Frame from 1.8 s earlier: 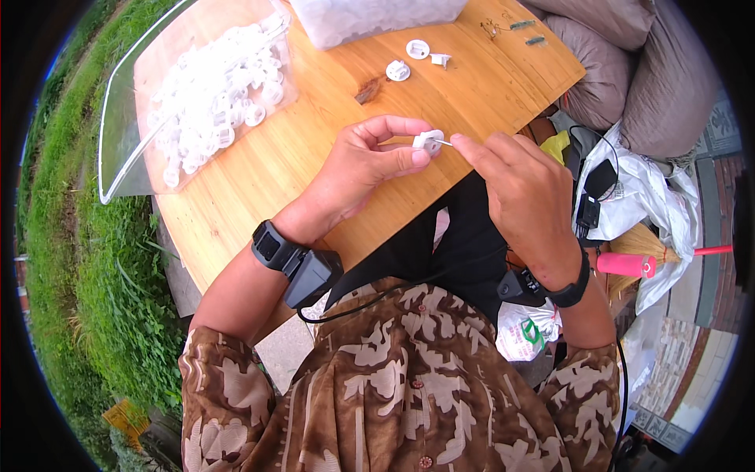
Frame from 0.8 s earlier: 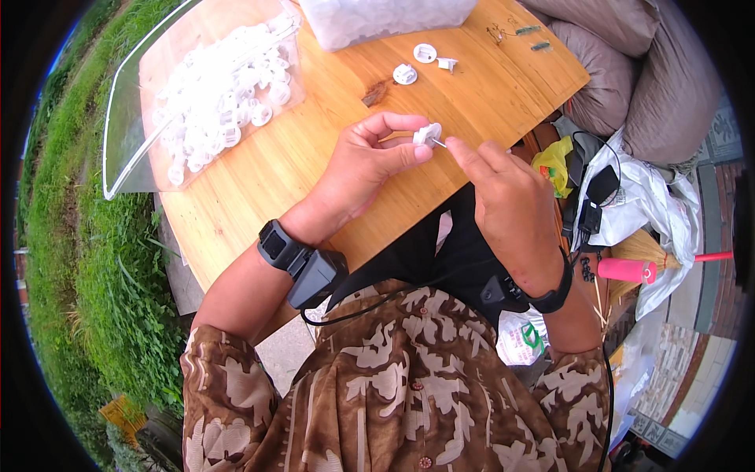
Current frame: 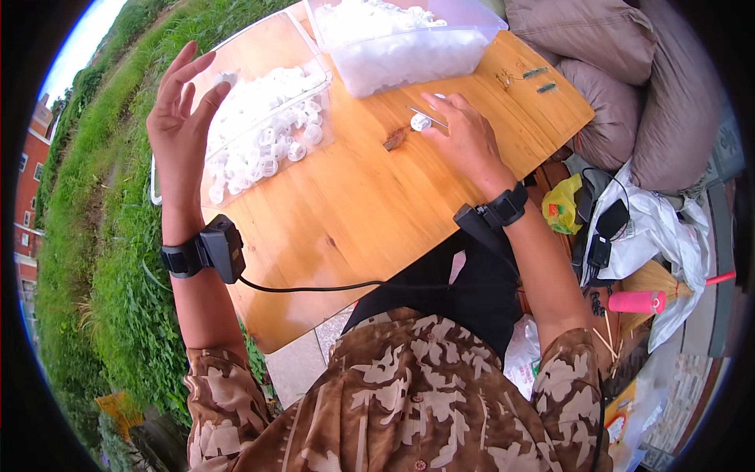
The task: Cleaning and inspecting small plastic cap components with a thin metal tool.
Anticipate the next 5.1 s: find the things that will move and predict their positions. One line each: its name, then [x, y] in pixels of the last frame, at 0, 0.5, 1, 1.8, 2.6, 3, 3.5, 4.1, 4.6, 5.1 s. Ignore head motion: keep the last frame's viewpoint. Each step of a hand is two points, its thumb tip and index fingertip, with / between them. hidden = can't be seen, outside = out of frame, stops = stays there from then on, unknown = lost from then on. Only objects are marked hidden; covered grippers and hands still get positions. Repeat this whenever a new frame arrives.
thin metal tool with dark handle: [429, 118] [448, 162] [463, 165] [463, 167] [461, 169] [456, 188] [448, 193] stops
small white plastic cap: [420, 122] [436, 177] [438, 184] [437, 185] [438, 194] [428, 181] stops
left hand: [224, 83]/[214, 55] [429, 195]/[438, 167] [429, 190]/[430, 179] [430, 193]/[432, 177] [429, 199]/[433, 183] [421, 184]/[423, 171] stops
right hand: [432, 126]/[432, 107] [441, 179]/[439, 143] [448, 182]/[448, 166] [451, 187]/[449, 184] [444, 189]/[442, 178] [465, 203]/[455, 190] [457, 209]/[449, 191] [453, 210]/[445, 193] [453, 210]/[444, 198] [448, 208]/[439, 196]

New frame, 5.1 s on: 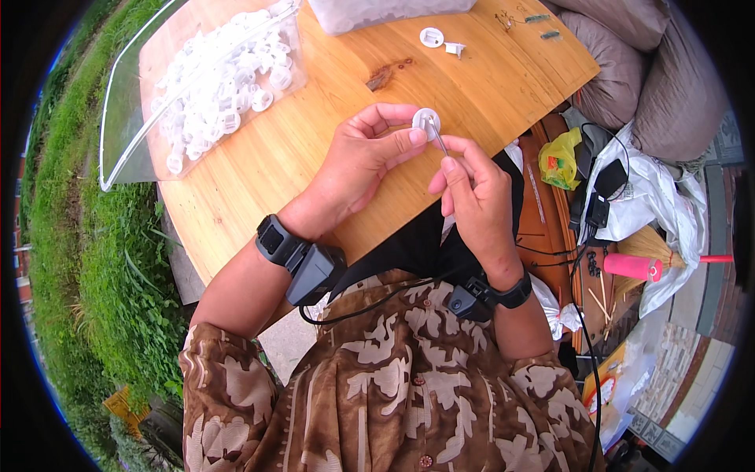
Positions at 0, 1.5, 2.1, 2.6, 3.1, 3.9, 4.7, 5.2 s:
thin metal tool with dark handle: [442, 143] [445, 140] [439, 144] [449, 167] [469, 129] [461, 146] [454, 159] [450, 149]
small white plastic cap: [426, 124] [430, 125] [431, 133] [439, 152] [437, 140] [429, 129] stops
left hand: [416, 131]/[418, 113] [420, 133]/[422, 113] [423, 142]/[425, 122] [431, 158]/[434, 137] [422, 135]/[431, 126] [422, 141]/[429, 117] stops
right hand: [448, 158]/[435, 144] [462, 164]/[453, 147] [465, 174]/[456, 158] [479, 187]/[478, 186] [453, 152]/[455, 133] [478, 167]/[465, 149] [473, 179]/[463, 164] [474, 176]/[463, 152]

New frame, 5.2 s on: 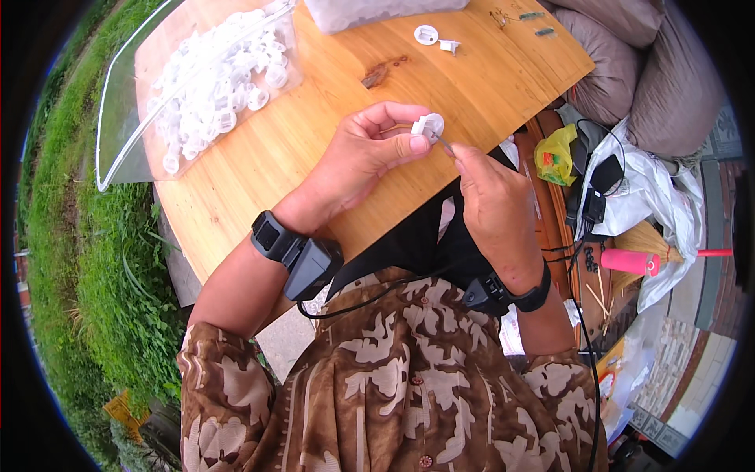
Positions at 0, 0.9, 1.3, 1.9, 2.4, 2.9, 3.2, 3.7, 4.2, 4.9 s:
thin metal tool with dark handle: [445, 145] [443, 143] [456, 160] [465, 114] [456, 143] [449, 145] [446, 146] [464, 142] [445, 143] [430, 148]
left hand: [421, 140]/[426, 114] [424, 145]/[427, 121] [422, 140]/[424, 118] [426, 142]/[430, 117] [417, 141]/[426, 115] [423, 150]/[426, 120] [424, 154]/[424, 125] stops
right hand: [469, 172]/[458, 148] [474, 174]/[467, 164] [476, 177]/[475, 164] [464, 135]/[459, 126] [478, 169]/[468, 146] [476, 177]/[464, 147] [477, 178]/[468, 153] [499, 178]/[478, 147] [475, 180]/[460, 144] [462, 182]/[453, 162]

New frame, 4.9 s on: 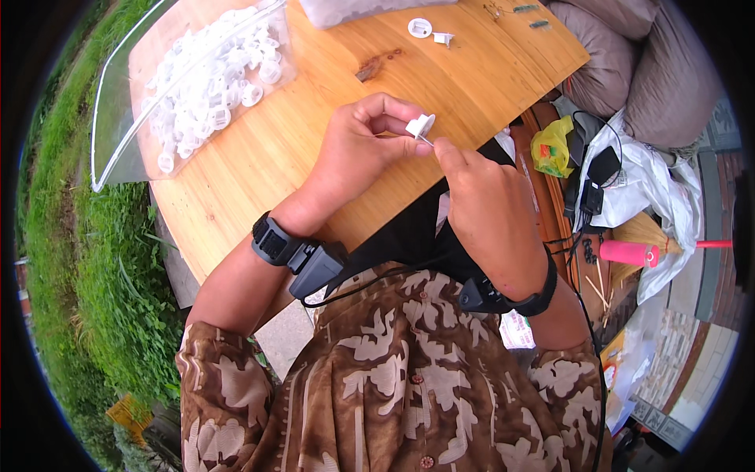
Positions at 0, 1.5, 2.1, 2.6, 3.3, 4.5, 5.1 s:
thin metal tool with dark handle: [426, 140] [476, 124] [441, 131] [439, 130] [440, 134] [480, 129] [449, 92]
left hand: [422, 147]/[419, 119] [414, 130]/[422, 109] [422, 136]/[424, 110] [422, 137]/[424, 113] [425, 143]/[427, 120] [415, 126]/[422, 103] [417, 125]/[428, 108]
right hand: [459, 173]/[450, 154] [489, 151]/[476, 114] [485, 170]/[458, 129] [488, 169]/[460, 128] [477, 170]/[469, 142] [468, 139]/[464, 104] [444, 114]/[438, 110]

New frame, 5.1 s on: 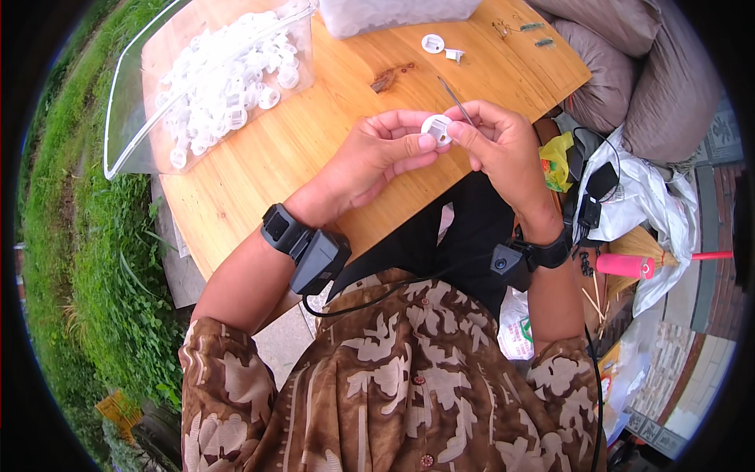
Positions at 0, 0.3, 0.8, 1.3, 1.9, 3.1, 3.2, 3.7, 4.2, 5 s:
thin metal tool with dark handle: [459, 106] [471, 105] [459, 110] [455, 145] [440, 139] [437, 139] [437, 139] [438, 142] [438, 137] [469, 47]
small white plastic cap: [438, 130] [438, 130] [441, 134] [427, 126] [423, 127] [423, 129] [422, 129] [421, 125] [422, 127] [196, 11]
right hand: [453, 127]/[448, 123] [461, 129]/[454, 120] [451, 131]/[447, 125] [467, 160]/[457, 143] [461, 156]/[452, 148] [466, 165]/[458, 152] [464, 165]/[457, 153] [466, 168]/[459, 154] [465, 164]/[460, 155] [458, 65]/[464, 46]

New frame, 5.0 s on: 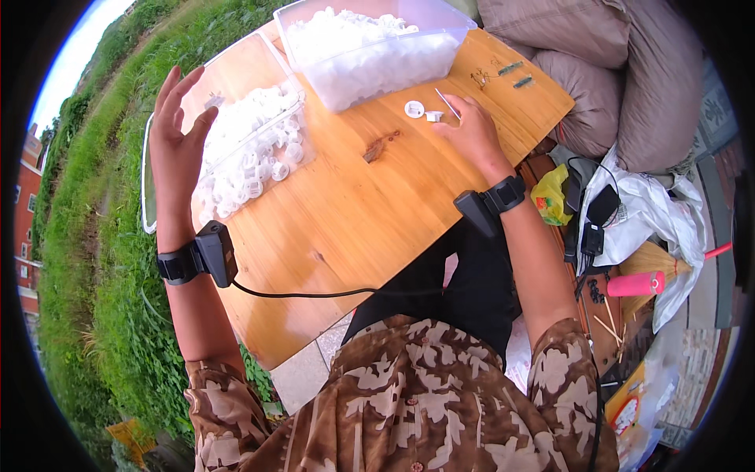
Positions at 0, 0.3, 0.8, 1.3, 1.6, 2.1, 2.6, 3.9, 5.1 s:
thin metal tool with dark handle: [448, 105] [448, 129] [450, 165] [453, 156] [453, 160] [455, 161] [444, 175] [449, 176] [430, 188]
small white plastic cap: [434, 116] [429, 139] [416, 175] [421, 179] [418, 182] stops
left hand: [210, 104]/[201, 71] [379, 168]/[393, 133] [413, 190]/[415, 172] [411, 195]/[414, 172] [413, 197]/[415, 173] [415, 198]/[417, 178] [406, 179]/[412, 175] [414, 192]/[417, 180] [411, 190]/[418, 177]
right hand: [441, 124]/[444, 105] [438, 141]/[443, 136] [437, 186]/[435, 172] [434, 182]/[434, 169] [432, 187]/[430, 173] [434, 186]/[433, 170] [431, 195]/[427, 175] [456, 193]/[447, 180] [451, 209]/[444, 194]

